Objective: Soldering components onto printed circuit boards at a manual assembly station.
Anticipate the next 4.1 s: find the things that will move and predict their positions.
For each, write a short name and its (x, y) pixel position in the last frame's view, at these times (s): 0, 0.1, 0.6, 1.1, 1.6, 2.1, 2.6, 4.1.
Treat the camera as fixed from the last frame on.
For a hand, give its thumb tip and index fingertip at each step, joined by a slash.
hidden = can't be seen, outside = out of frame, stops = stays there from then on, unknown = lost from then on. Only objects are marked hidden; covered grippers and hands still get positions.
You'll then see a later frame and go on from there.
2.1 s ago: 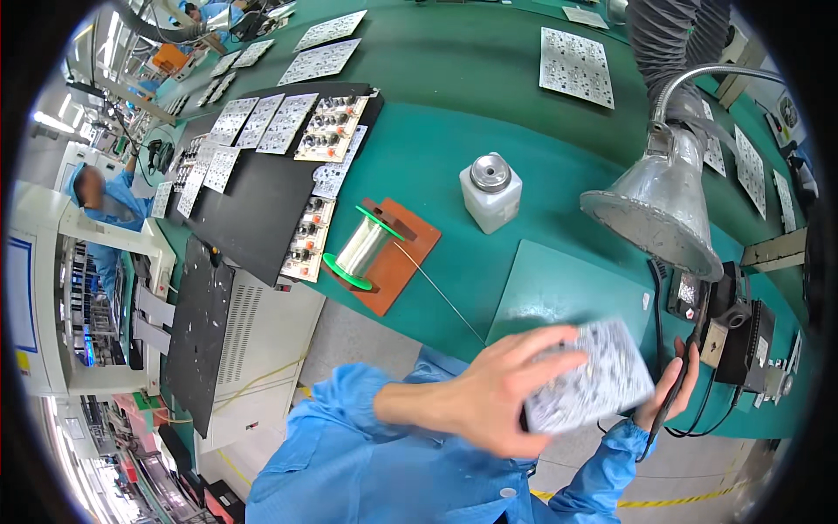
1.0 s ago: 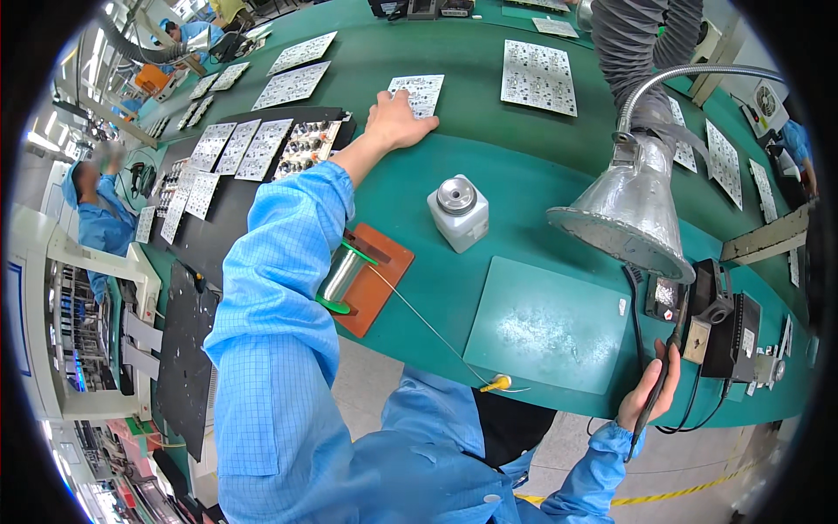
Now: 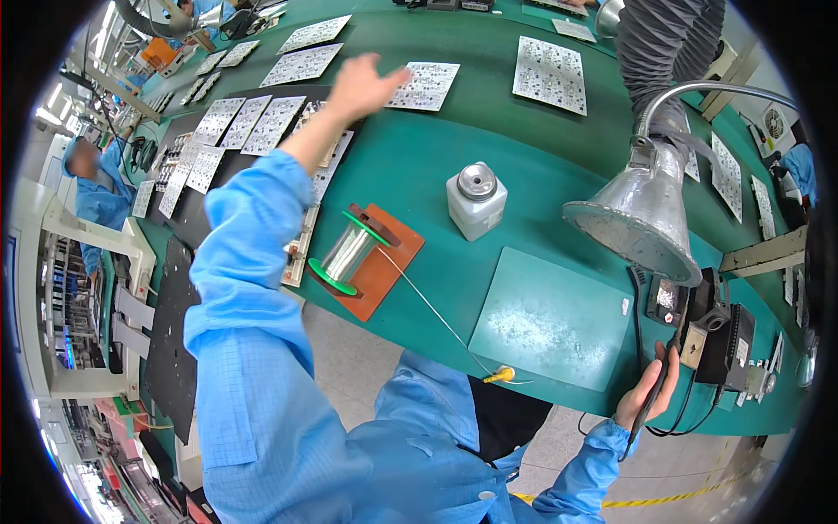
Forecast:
soldering iron: (657, 383) (657, 383) (661, 375) (664, 371) (671, 369) (673, 359) stops
large black tray sheet: (216, 190) (216, 190) (216, 190) (216, 190) (216, 190) (206, 254) (212, 239) (238, 237)
left hand: (408, 75)/(369, 55) (343, 60)/(311, 53) (393, 112)/(385, 93) (375, 86)/(368, 63) (216, 289)/(211, 283) (245, 260)/(247, 260) (235, 256)/(241, 253) (148, 271)/(162, 270)
right hand: (659, 364)/(674, 347) (660, 363)/(674, 345) (660, 363)/(675, 346) (662, 362)/(676, 345) (671, 356)/(684, 337) (673, 353)/(687, 335) stops

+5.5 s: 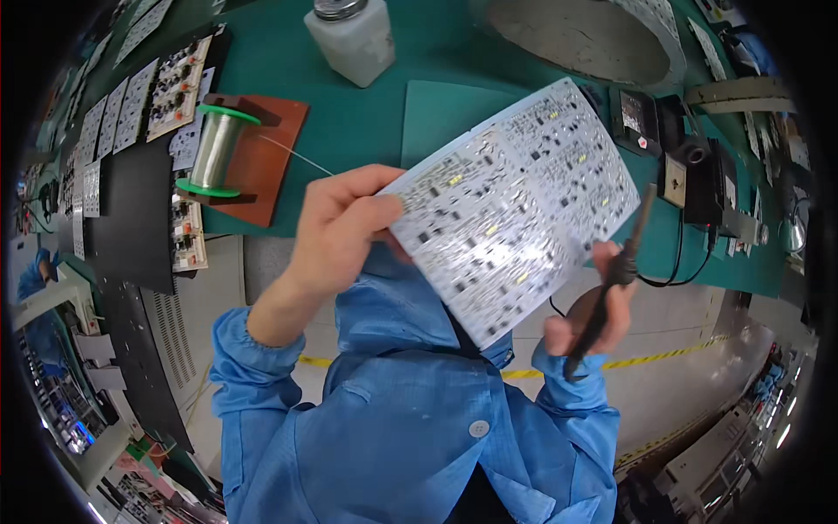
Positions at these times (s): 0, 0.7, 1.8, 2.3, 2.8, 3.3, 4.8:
soldering iron: (618, 278) (550, 247) (531, 256) (483, 255) (481, 255) (648, 228) (634, 226)
large white circuit board panel: (511, 210) (505, 194) (498, 187) (498, 187) (498, 187) (498, 187) (524, 188)
solder wire: (299, 155) (345, 184) (297, 200) (291, 198) (291, 198) (286, 212) (295, 244)
left hand: (390, 200)/(420, 181) (396, 263)/(406, 235) (389, 234)/(394, 221) (389, 228)/(390, 216) (393, 227)/(393, 213) (398, 293)/(397, 278) (482, 290)/(483, 240)
right hand: (540, 329)/(617, 283) (505, 292)/(530, 261) (520, 307)/(526, 284) (485, 291)/(485, 275) (485, 290)/(477, 271) (654, 264)/(653, 230) (608, 217)/(644, 192)

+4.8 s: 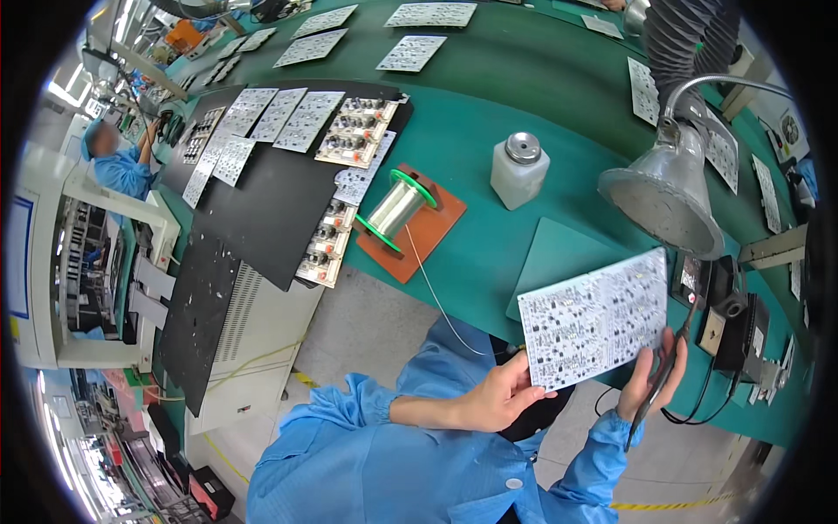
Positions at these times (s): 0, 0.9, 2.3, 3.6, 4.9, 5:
soldering iron: (668, 364) (678, 374) (665, 356) (677, 350) (675, 363) (681, 365)
large white circuit board panel: (596, 318) (424, 44) (509, 30) (481, 26) stops
circuit board with capacitors and connectors: (356, 131) (356, 131) (356, 131) (356, 131) (413, 135) (470, 232)
left hand: (542, 387)/(555, 349) (387, 122)/(397, 101) (473, 56)/(469, 44) (324, 164)/(304, 148) (321, 198)/(339, 151) (368, 274)/(382, 204)
right hand: (650, 354)/(683, 337) (661, 375)/(690, 362) (637, 372)/(667, 357) (653, 363)/(679, 350) (660, 381)/(679, 360) (657, 392)/(680, 369)

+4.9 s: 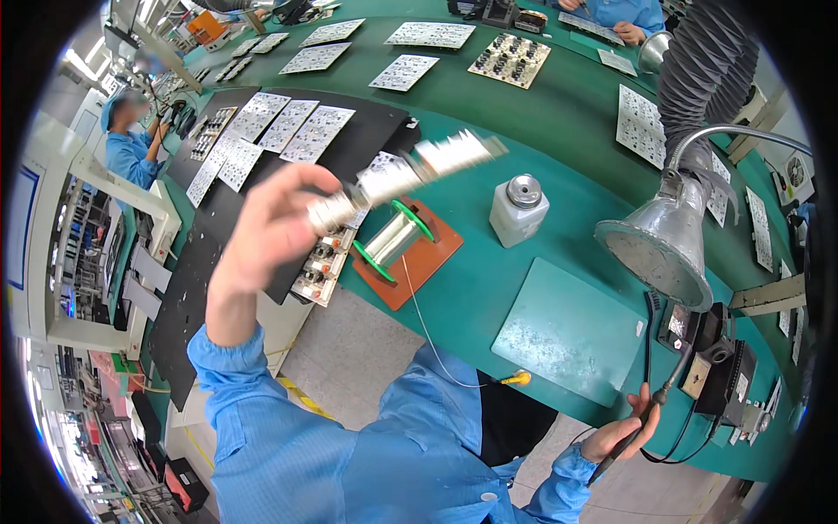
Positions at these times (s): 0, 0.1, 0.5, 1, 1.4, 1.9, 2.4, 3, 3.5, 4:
soldering iron: (655, 403) (659, 407) (631, 398) (646, 385) (637, 378) (653, 409) (649, 413) (650, 412) (646, 405) (645, 393)
circuit board with capacitors and connectors: (406, 177) (454, 278) (565, 382) (616, 386) (608, 387) (601, 389) (603, 393) (603, 394) (603, 399) (591, 374)
left hand: (312, 235)/(334, 184) (353, 310)/(371, 241) (541, 406)/(534, 334) (570, 386)/(586, 359) (569, 374)/(579, 357) (563, 392)/(577, 378) (568, 395)/(580, 382) (566, 397)/(578, 383) (569, 408)/(584, 394) (572, 408)/(589, 391)
right hand: (638, 420)/(659, 400) (633, 432)/(658, 410) (587, 406)/(617, 404) (617, 396)/(638, 385) (607, 396)/(628, 381) (608, 431)/(646, 416) (616, 424)/(640, 422) (613, 422)/(641, 421) (609, 414)/(630, 410) (614, 404)/(627, 395)

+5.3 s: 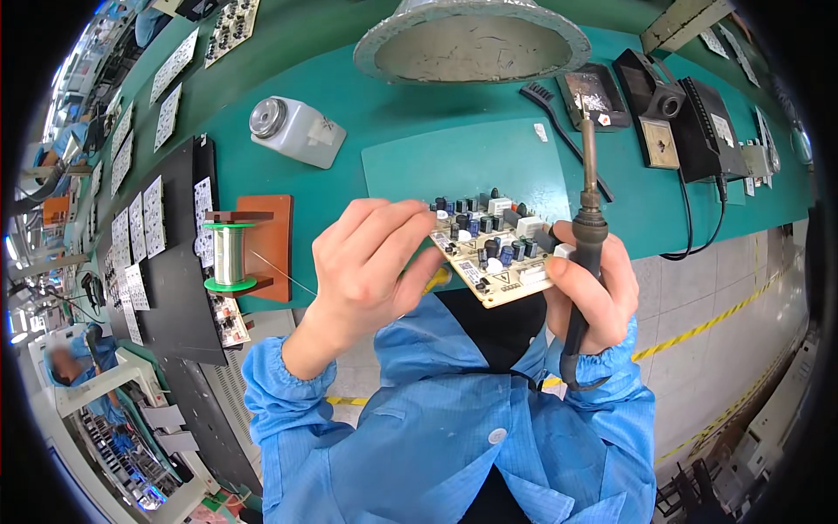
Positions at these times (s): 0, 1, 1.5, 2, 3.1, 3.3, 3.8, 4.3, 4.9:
soldering iron: (589, 229) (592, 228) (593, 230) (600, 229) (562, 171) (544, 186) (503, 214) (503, 211) (505, 220)
circuit board with capacitors and connectors: (500, 246) (499, 248) (500, 249) (503, 250) (480, 214) (470, 214) (457, 207) stops
solder wire: (285, 274) (285, 274) (285, 274) (285, 274) (301, 292) (297, 282) (302, 241) (307, 245) (297, 247)
left hand: (423, 248)/(428, 219) (428, 249)/(427, 220) (419, 248)/(427, 218) (430, 246)/(429, 219) (395, 341)/(391, 327) (398, 321)/(403, 303) (413, 228)/(413, 219) (420, 227)/(417, 214) (407, 227)/(404, 216)
right hand: (538, 282)/(545, 259) (537, 271)/(547, 262) (539, 274)/(547, 264) (546, 270)/(559, 261) (541, 206)/(546, 179) (534, 239)/(539, 198) (510, 229)/(524, 214) (513, 222)/(522, 203) (518, 234)/(528, 220)

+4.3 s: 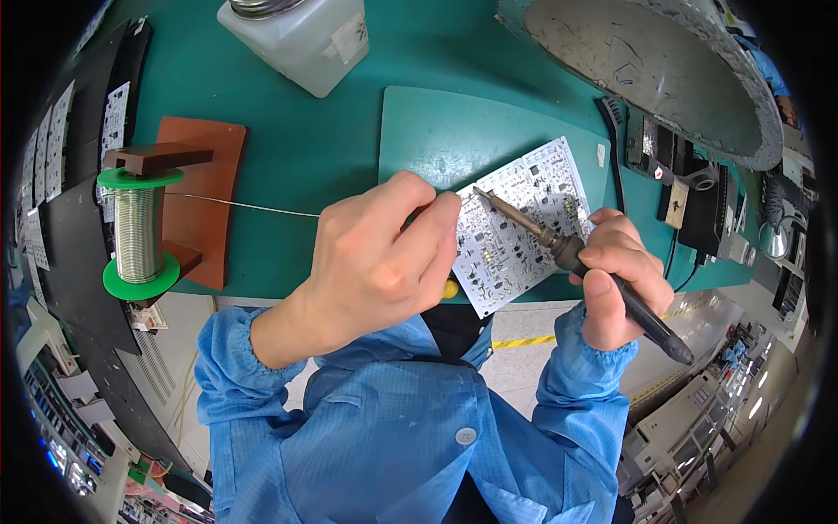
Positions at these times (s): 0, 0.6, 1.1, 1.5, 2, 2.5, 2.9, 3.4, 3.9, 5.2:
soldering iron: (570, 253) (579, 274) (539, 281) (532, 286) (592, 226) (586, 211) (584, 212) (578, 207) (597, 227) (593, 218)
circuit board with capacitors and connectors: (516, 225) (516, 225) (516, 225) (516, 225) (522, 231) (522, 219) (517, 218) (512, 207) (522, 213) (517, 211)
solder wire: (259, 207) (243, 207) (255, 205) (260, 199) (270, 203) (269, 202) (272, 198) (226, 278) stops
left hand: (438, 220)/(449, 208) (425, 218)/(435, 210) (432, 224)/(443, 210) (436, 214)/(456, 198) (462, 205)/(450, 188) (456, 205)/(445, 179) (454, 200)/(451, 181) unknown
right hand: (587, 280)/(590, 251) (604, 308)/(599, 280) (552, 325)/(560, 292) (525, 319)/(544, 297) (526, 284)/(593, 230) (513, 271)/(582, 216) (508, 271)/(581, 215) (516, 259)/(581, 212) (547, 282)/(600, 232) (549, 253)/(588, 221)

